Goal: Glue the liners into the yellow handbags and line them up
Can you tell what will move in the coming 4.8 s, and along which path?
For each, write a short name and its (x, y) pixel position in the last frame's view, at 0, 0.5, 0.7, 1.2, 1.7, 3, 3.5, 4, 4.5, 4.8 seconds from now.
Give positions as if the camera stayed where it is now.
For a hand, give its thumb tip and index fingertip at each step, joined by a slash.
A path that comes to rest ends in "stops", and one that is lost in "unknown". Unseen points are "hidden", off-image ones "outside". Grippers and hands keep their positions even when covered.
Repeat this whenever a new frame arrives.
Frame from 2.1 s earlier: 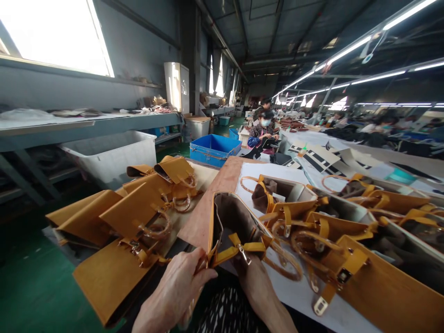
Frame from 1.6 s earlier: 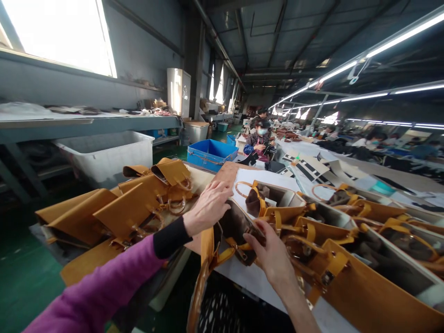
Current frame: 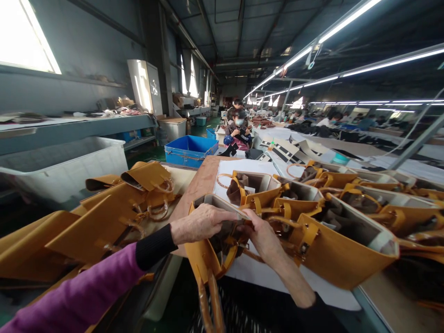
yellow handbag with brown liner: (214, 240) (213, 240) (214, 239) (214, 236) (213, 236) (220, 235) (219, 235) (219, 236) (219, 238) (223, 243)
left hand: (218, 223)/(236, 221) (224, 215)/(228, 225) (223, 210)/(222, 215) (221, 205)/(220, 210) (221, 205)/(220, 208) (205, 212)/(215, 206) (204, 207)/(214, 203) (206, 208)/(216, 204) (206, 209)/(216, 204) (209, 204)/(215, 200)
right hand: (241, 227)/(237, 216) (240, 226)/(237, 216) (244, 223)/(239, 216) (239, 215)/(234, 213) (239, 212)/(235, 214) (242, 215)/(245, 224) (243, 215)/(241, 223) (226, 209)/(230, 212) (213, 206)/(213, 205) (221, 206)/(223, 210)

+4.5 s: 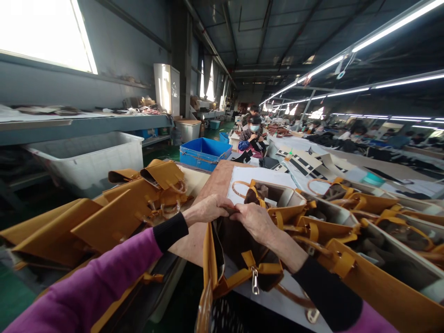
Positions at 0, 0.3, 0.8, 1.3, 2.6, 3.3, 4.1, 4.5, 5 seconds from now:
yellow handbag with brown liner: (239, 252) (244, 258) (254, 272) (250, 274) (239, 248) (240, 246) (238, 246) (238, 247) (235, 250)
left hand: (226, 217)/(238, 214) (230, 213)/(235, 210) (247, 224)/(247, 221) (240, 230)/(240, 218) unknown
right hand: (234, 216)/(234, 214) (243, 217)/(244, 221) (258, 232)/(261, 238) (251, 219)/(242, 213) (254, 214)/(251, 222) (253, 216)/(256, 225) (242, 214)/(243, 223) (242, 215)/(246, 225) (226, 216)/(230, 225)

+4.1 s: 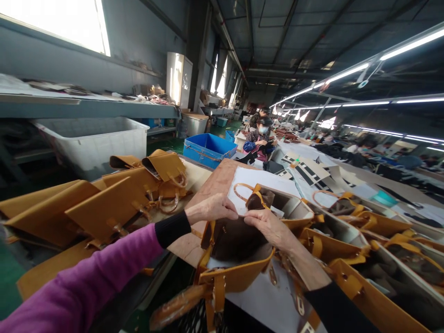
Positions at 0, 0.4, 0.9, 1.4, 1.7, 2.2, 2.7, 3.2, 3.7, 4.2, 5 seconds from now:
yellow handbag with brown liner: (236, 253) (236, 253) (232, 257) (231, 265) (245, 283) (231, 282) (223, 261) (223, 270) (225, 270) (226, 261) (223, 256)
left hand: (236, 218)/(232, 223) (221, 216)/(221, 221) (221, 218)/(225, 221) (221, 225)/(224, 220) (178, 222)/(181, 218) (214, 256)/(212, 221) (192, 211)/(193, 216) (207, 222)/(219, 223) (217, 227)/(216, 226) (218, 218)/(215, 224) (218, 211)/(214, 213)
right hand: (244, 220)/(244, 228) (244, 220)/(246, 231) (226, 219)/(230, 229) (221, 242)/(222, 234) (231, 231)/(227, 232) (262, 252)/(262, 244) (238, 274)/(233, 280) (255, 307)/(249, 290) (252, 269)/(254, 251) (261, 246)/(257, 242) (255, 235)/(251, 234)

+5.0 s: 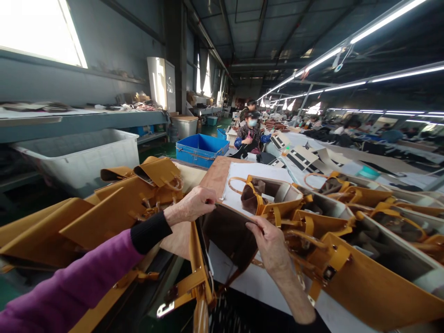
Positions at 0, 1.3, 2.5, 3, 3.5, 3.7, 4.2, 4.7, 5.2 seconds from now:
yellow handbag with brown liner: (221, 248) (217, 251) (230, 259) (242, 264) (241, 266) (246, 279) (235, 262) (242, 271) (238, 271)
left hand: (211, 206)/(207, 209) (209, 207)/(206, 211) (231, 214)/(238, 200) (248, 224)/(258, 212) (204, 301)/(211, 237) (222, 330)/(228, 249) (190, 236)/(201, 230) (197, 229)/(201, 221) (191, 226)/(195, 223)
right hand: (248, 223)/(245, 223) (222, 206)/(222, 211) (268, 254)/(270, 264) (253, 224)/(246, 216) (242, 222)/(234, 226) (250, 222)/(243, 227) (260, 234)/(251, 232) (254, 233)/(249, 233) (254, 228)/(252, 233)

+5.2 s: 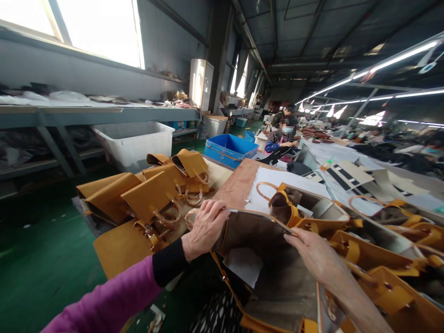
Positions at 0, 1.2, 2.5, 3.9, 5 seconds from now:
yellow handbag with brown liner: (267, 270) (256, 262) (267, 258) (265, 257) (255, 257)
left hand: (225, 216)/(229, 214) (226, 218)/(232, 220) (230, 211)/(234, 205) (246, 209)/(242, 211) unknown
right hand: (287, 235)/(282, 240) (286, 231)/(283, 236) (288, 228)/(282, 231) (287, 225)/(286, 234) (271, 215)/(270, 220)

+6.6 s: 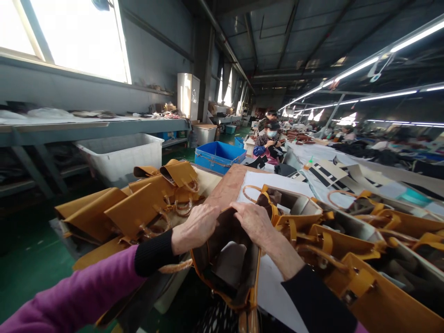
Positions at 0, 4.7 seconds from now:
yellow handbag with brown liner: (226, 257) (165, 201)
yellow handbag with brown liner: (289, 207) (242, 216)
left hand: (215, 222)/(216, 221) (232, 203)/(231, 206)

